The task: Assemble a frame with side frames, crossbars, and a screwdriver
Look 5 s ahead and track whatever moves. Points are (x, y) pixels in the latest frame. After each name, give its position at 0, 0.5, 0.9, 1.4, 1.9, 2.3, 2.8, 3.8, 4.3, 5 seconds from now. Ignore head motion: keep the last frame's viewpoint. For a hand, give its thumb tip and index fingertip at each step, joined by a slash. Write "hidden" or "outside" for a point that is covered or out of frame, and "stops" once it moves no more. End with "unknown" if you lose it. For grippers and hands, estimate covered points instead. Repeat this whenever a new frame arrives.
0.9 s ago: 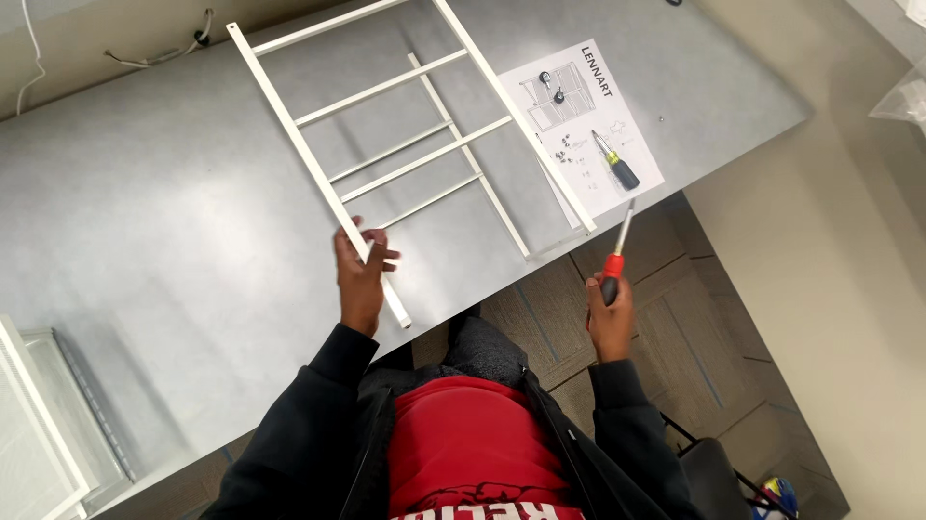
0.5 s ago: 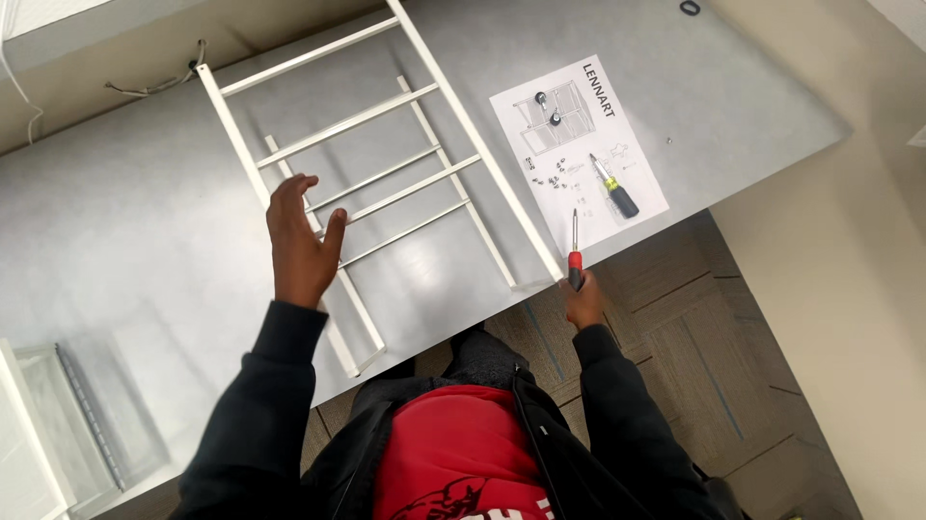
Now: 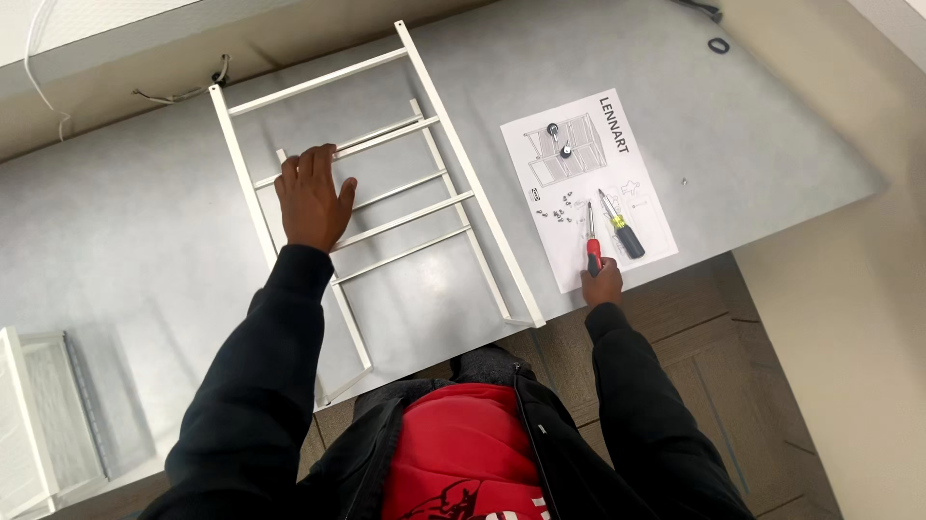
white metal frame with crossbars: (376, 202) (377, 201) (372, 205) (362, 203) (342, 184) (343, 173) (330, 164) (355, 200) (360, 210) (353, 214)
left hand: (350, 182)/(329, 146) (360, 156)/(342, 161) (362, 164)/(337, 178) (369, 186)/(328, 202) (357, 194)/(328, 202) (366, 200)/(339, 201) (334, 157)/(309, 166) (345, 162)/(336, 167) (299, 257)/(284, 231) (309, 362)/(328, 359)
right hand: (585, 271)/(603, 262) (540, 246)/(527, 245) (517, 298)/(507, 315) (526, 325)/(525, 343) (525, 300)/(516, 319) (508, 281)/(501, 296) (505, 274)/(497, 292) (494, 265)/(486, 282) (489, 266)/(480, 269) (529, 304)/(511, 327)

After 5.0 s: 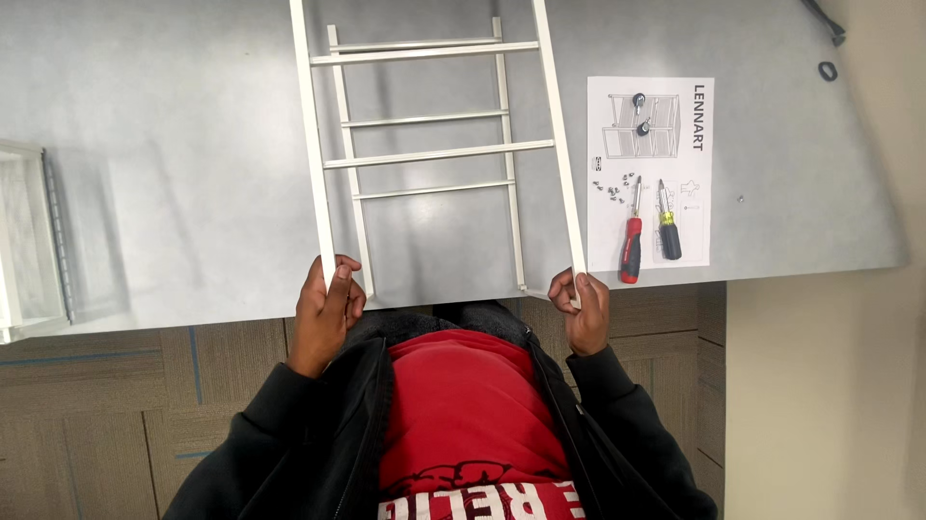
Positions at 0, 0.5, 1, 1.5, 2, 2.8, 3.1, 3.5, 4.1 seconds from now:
white metal frame with crossbars: (431, 120) (429, 117) (433, 116) (435, 123) (417, 167) (462, 137) (464, 118) (448, 110) (475, 106)
left hand: (342, 268)/(360, 269) (336, 265)/(354, 266) (345, 266)/(360, 266) (338, 276)/(359, 279) (369, 326)/(350, 307) (286, 275)/(335, 247) (349, 271)/(382, 228) (500, 253)/(519, 208) (588, 216)/(592, 180)
right hand: (581, 275)/(551, 292) (579, 272)/(556, 287) (580, 277)/(557, 290) (576, 289)/(555, 304) (559, 338)/(551, 346) (533, 282)/(527, 284) (505, 264)/(500, 269) (454, 255)/(447, 259) (507, 261)/(503, 255)

